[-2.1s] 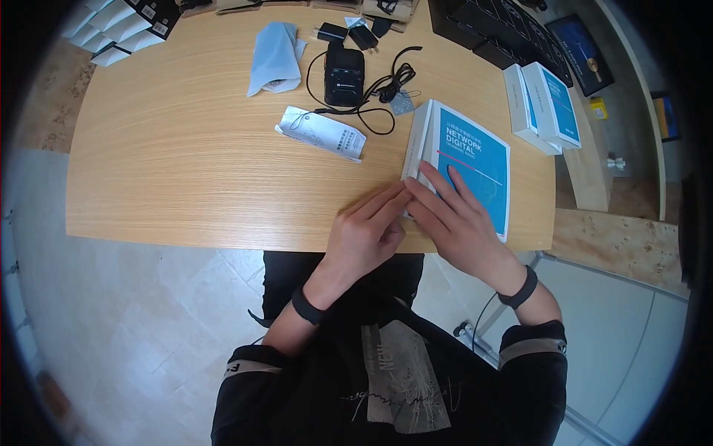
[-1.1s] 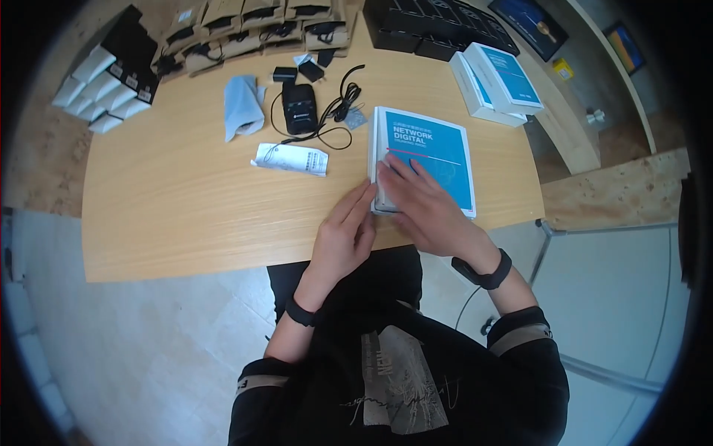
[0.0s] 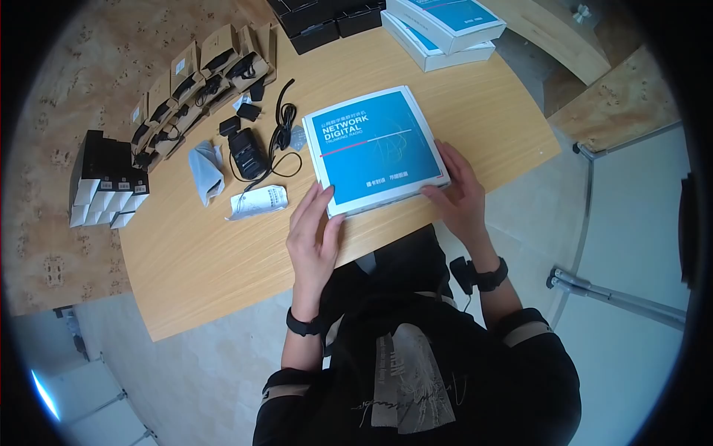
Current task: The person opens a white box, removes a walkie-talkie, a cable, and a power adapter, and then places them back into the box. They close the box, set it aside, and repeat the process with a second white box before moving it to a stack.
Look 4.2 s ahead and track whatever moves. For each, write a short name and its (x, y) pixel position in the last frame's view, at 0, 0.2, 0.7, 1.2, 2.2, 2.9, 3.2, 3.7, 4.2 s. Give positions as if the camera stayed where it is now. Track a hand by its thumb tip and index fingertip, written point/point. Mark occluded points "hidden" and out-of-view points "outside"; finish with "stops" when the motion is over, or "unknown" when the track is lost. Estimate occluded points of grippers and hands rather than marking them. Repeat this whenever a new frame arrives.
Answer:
white box with blue lid: (373, 151) (375, 152) (373, 152) (371, 148) (377, 148) (371, 145) (366, 155) (360, 155) (338, 153)
left hand: (339, 213)/(329, 189) (339, 215)/(331, 192) (341, 220)/(331, 195) (383, 162)/(364, 127) (374, 163)/(363, 127) (373, 160)/(363, 127) (315, 160)/(308, 134) (336, 224)/(320, 190) (325, 227)/(318, 200)
right hand: (421, 190)/(438, 145) (427, 191)/(446, 149) (424, 192)/(439, 149) (422, 192)/(433, 153) (425, 176)/(429, 144) (424, 172)/(427, 144) (423, 173)/(425, 147) (355, 227)/(324, 200) (338, 209)/(320, 209)

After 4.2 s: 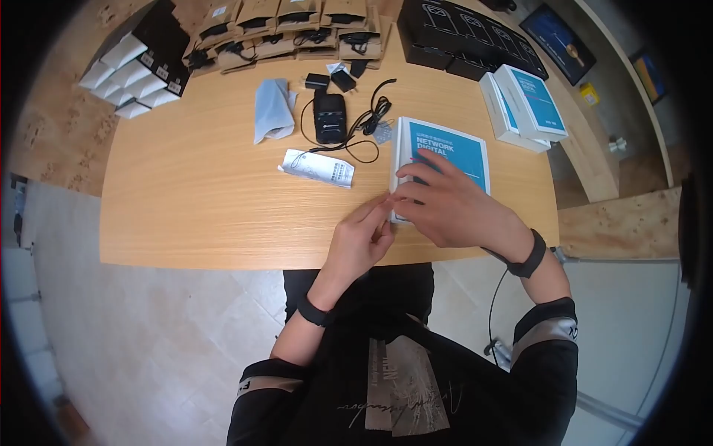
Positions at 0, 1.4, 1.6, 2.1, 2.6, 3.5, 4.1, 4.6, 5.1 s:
white box with blue lid: (441, 171) (427, 182) (439, 177) (475, 183) (491, 187) (509, 188) (510, 179) (469, 177) (468, 178)
bundled black cable: hidden (432, 210) (432, 210) (432, 210) (432, 210) (443, 223) (442, 210) stops
left hand: (385, 225)/(395, 198) (384, 221)/(394, 193) (387, 226)/(398, 197) (414, 219)/(427, 203) (407, 243)/(423, 231) (435, 236)/(439, 230) (434, 223)/(428, 208) (431, 222)/(425, 202) (407, 229)/(414, 217)
right hand: (420, 216)/(406, 208) (448, 162)/(437, 154) (451, 151)/(434, 148) (454, 170)/(443, 148) (550, 109)/(556, 109) (540, 123)/(548, 118) (547, 134)/(551, 132) (531, 170)/(534, 150) (517, 168)/(518, 174)

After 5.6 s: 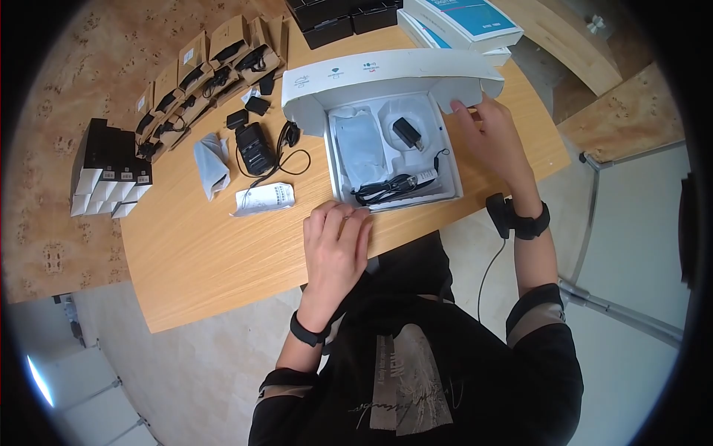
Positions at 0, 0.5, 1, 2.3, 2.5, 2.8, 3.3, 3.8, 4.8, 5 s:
white box with blue lid: (392, 145) (392, 144) (391, 142) (366, 165) (355, 171) (344, 170) (337, 166) (351, 162) (387, 159) (387, 160)
left hand: (366, 227)/(366, 214) (376, 230)/(372, 212) (376, 222)/(374, 213) (368, 228)/(369, 218) (364, 227)/(366, 218) (364, 229)/(364, 222) (364, 229)/(364, 218) (362, 225)/(365, 217) (372, 243)/(369, 222) (370, 245)/(368, 225)
right hand: (453, 104)/(462, 111) (450, 106)/(452, 97) (443, 110)/(439, 70) (371, 214)/(326, 187) (363, 205)/(323, 183) (361, 190)/(315, 173) (354, 138)/(303, 139) (349, 167)/(313, 146) (356, 215)/(330, 178) (359, 213)/(334, 180)

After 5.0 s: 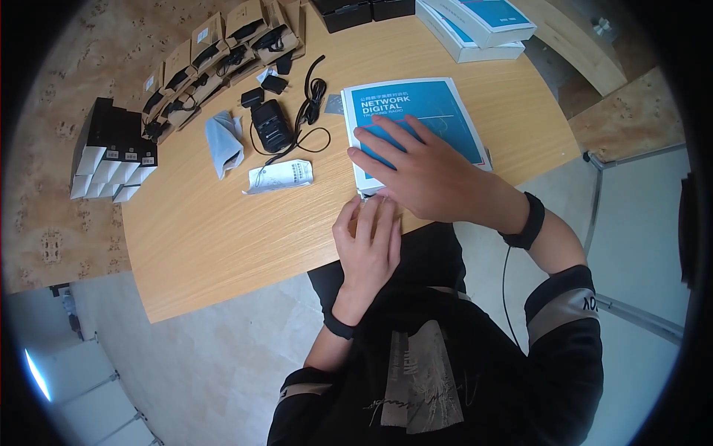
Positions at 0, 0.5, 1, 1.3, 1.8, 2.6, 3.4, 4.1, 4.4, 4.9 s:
white box with blue lid: (413, 136) (408, 133) (417, 131) (426, 128) (453, 126) (471, 126) (420, 124) (374, 199) (292, 263) (150, 304)
white printed packet: (280, 176) (280, 176) (280, 176) (280, 176) (280, 176) (280, 176) (280, 176) (280, 176) (250, 193) (236, 210)
left hand: (392, 224)/(392, 202) (393, 222)/(392, 197) (367, 200)/(366, 175) (368, 199)/(380, 177) (387, 193)/(391, 170) (454, 195)/(464, 149) (422, 212)/(404, 159) (358, 260)/(342, 253) (290, 306)/(286, 302) (171, 321)/(170, 315)
right hand: (385, 189)/(361, 153) (418, 186)/(388, 160) (425, 183)/(388, 164) (485, 160)/(482, 129) (468, 186)/(477, 156) (467, 187)/(483, 156) (449, 151)/(462, 115) (432, 202)/(437, 164) (343, 268)/(354, 203) (205, 275)/(202, 231)

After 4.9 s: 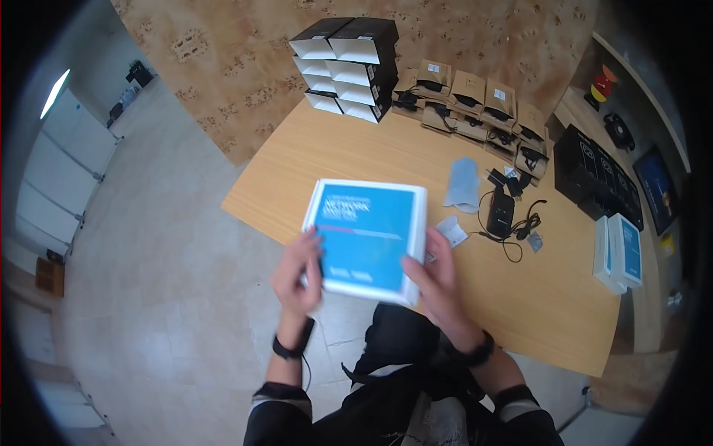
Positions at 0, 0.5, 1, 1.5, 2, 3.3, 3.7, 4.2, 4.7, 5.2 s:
white box with blue lid: (365, 237) (340, 220) (335, 205) (302, 156) (299, 134) stops
white box with blue lid: (626, 250) (626, 250) (626, 250) (626, 250) (626, 250) (519, 315) (523, 315) (536, 311) (544, 306) (546, 305)
left hand: (312, 254)/(319, 249) (330, 230)/(334, 206) (332, 211)/(331, 183) (328, 188)/(325, 151) (309, 163)/(314, 132) (507, 356)/(532, 305) (498, 344)/(520, 308) (499, 331)/(514, 305) (503, 327)/(510, 314) (503, 322)/(507, 317)
right hand: (404, 263)/(423, 229) (398, 299)/(397, 277) (491, 310)/(497, 297) (488, 313)/(495, 299) (586, 310)/(588, 290) (557, 356)/(558, 343) (548, 351)/(565, 331) (528, 339)/(525, 327) (520, 338)/(522, 329) (528, 335)/(526, 321)

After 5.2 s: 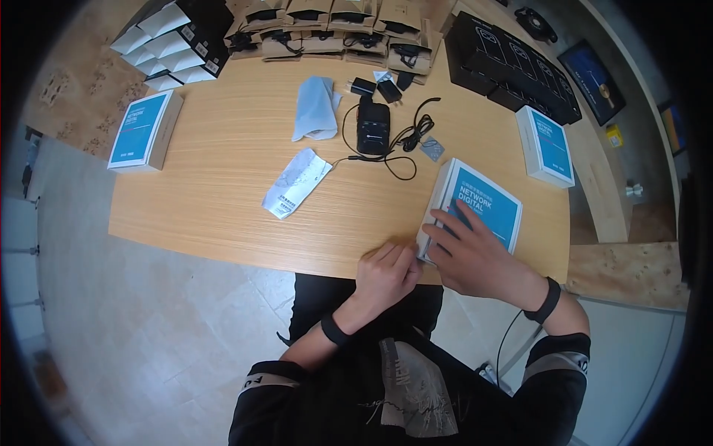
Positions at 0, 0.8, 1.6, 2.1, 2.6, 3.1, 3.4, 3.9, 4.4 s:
white box with blue lid: (474, 216) (476, 207) (478, 226) (472, 217) (465, 227) (464, 205) (477, 200) (442, 189) (434, 191)
left hand: (410, 257)/(412, 251) (414, 254)/(419, 240) (411, 254)/(417, 241) (412, 255)/(419, 244) (413, 262)/(420, 251) (422, 266)/(430, 255) (361, 241)/(363, 222) (353, 184)/(358, 148) (365, 150)/(390, 113)
right hand: (446, 267)/(438, 252) (443, 258)/(440, 249) (464, 284)/(452, 252) (549, 192)/(563, 178) (510, 222)/(521, 206) (511, 202)/(524, 180) (532, 228)/(546, 207) (497, 250)/(516, 224) (501, 256)/(516, 230)

